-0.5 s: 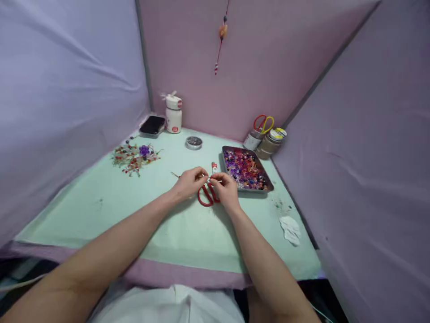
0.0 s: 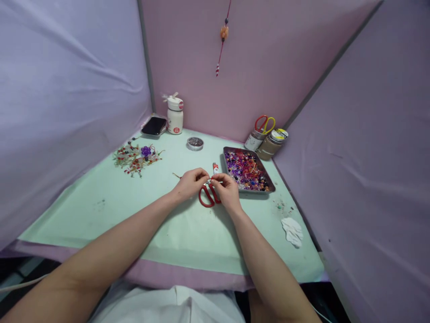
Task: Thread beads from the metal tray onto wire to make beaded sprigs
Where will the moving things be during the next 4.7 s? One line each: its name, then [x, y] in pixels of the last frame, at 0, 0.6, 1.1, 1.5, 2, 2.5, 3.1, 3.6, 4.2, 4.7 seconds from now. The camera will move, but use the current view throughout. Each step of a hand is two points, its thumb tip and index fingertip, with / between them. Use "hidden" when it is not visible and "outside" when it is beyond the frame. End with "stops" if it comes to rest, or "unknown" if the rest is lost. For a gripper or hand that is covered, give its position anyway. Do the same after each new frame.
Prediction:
thin beaded wire strand: [207, 179] [207, 179] [207, 175] [208, 180] [198, 185] [194, 185] [200, 178] [200, 180] stops
left hand: [208, 178]/[208, 181] [212, 178]/[210, 183] [197, 175]/[200, 176] [196, 181]/[198, 182] [196, 190]/[194, 183] [190, 183]/[192, 183] [199, 175]/[199, 171] [203, 178]/[202, 179] [200, 180]/[201, 179] [202, 180]/[201, 183]
right hand: [212, 180]/[212, 178] [211, 179]/[212, 178] [226, 174]/[225, 176] [233, 176]/[231, 177] [208, 184]/[206, 183] [201, 182]/[199, 185] [204, 176]/[203, 179] [203, 178]/[201, 179] [203, 177]/[204, 182] [205, 176]/[205, 181]

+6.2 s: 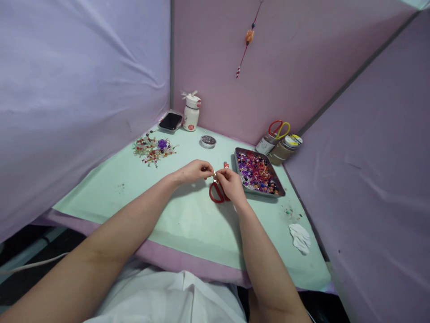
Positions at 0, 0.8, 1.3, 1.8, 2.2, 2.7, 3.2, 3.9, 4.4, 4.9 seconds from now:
left hand: [214, 175]/[215, 177] [217, 173]/[218, 173] [219, 174]/[221, 174] [217, 170]/[218, 170] [217, 174]/[218, 175] [217, 169]/[218, 169] [215, 164]/[214, 163] [216, 167]/[215, 167] [217, 169]/[213, 170] [215, 171]/[213, 170]
right hand: [217, 173]/[216, 176] [218, 173]/[220, 179] [217, 174]/[219, 180] [221, 171]/[220, 171] [221, 170]/[221, 172] [216, 173]/[217, 172] [218, 180]/[217, 175] [220, 173]/[219, 173] [213, 178]/[204, 175] [205, 180]/[202, 179]

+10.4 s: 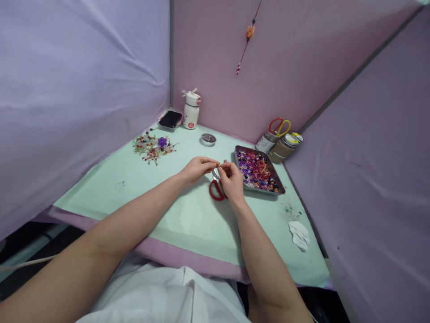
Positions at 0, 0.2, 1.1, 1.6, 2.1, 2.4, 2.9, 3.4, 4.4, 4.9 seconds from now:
left hand: [219, 165]/[220, 165] [217, 163]/[218, 162] [217, 168]/[218, 168] [217, 167]/[217, 166] [215, 166]/[215, 167] [216, 164]/[216, 169] [218, 168]/[215, 171] [216, 168]/[209, 170] [217, 171]/[217, 172] [217, 168]/[218, 169]
right hand: [219, 168]/[220, 168] [220, 168]/[221, 168] [222, 169]/[220, 164] [224, 167]/[223, 169] [228, 166]/[227, 168] [227, 165]/[227, 167] [226, 166]/[226, 166] [216, 170]/[216, 175] [222, 167]/[219, 168] [217, 168]/[217, 173]

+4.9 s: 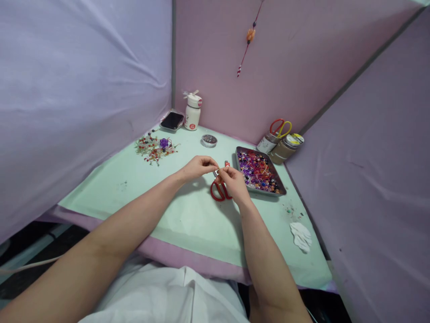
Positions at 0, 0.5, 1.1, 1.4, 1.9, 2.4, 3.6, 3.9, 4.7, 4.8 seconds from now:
thin beaded wire strand: [218, 169] [220, 171] [219, 172] [219, 168] [219, 170] [220, 168] [210, 173] [209, 175] [215, 168] [217, 168]
right hand: [219, 169]/[218, 174] [220, 173]/[219, 177] [219, 174]/[221, 180] [221, 170]/[220, 172] [222, 169]/[221, 171] [223, 168]/[222, 169] [212, 176]/[206, 176] [210, 179]/[206, 178] [214, 170]/[213, 173] [218, 169]/[217, 172]

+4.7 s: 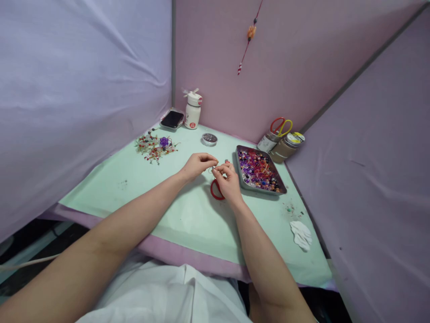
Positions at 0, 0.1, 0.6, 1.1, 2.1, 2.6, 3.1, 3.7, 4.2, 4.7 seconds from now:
thin beaded wire strand: [215, 167] [217, 166] [220, 166] [220, 166] [218, 166] [219, 167] [219, 169] [224, 170] [222, 168] [220, 168]
left hand: [218, 163]/[217, 163] [219, 163]/[218, 164] [218, 167]/[219, 167] [218, 167]/[219, 166] [218, 165]/[218, 164] [220, 166]/[219, 167] [221, 172]/[221, 172] [222, 175]/[222, 175] [221, 169]/[221, 168] [220, 165]/[219, 165]
right hand: [215, 169]/[214, 172] [218, 168]/[217, 170] [222, 168]/[220, 169] [222, 167]/[222, 169] [217, 168]/[218, 172] [220, 167]/[220, 172] [219, 168]/[220, 168] [235, 160]/[236, 162] [226, 164]/[231, 164] [224, 165]/[226, 166]

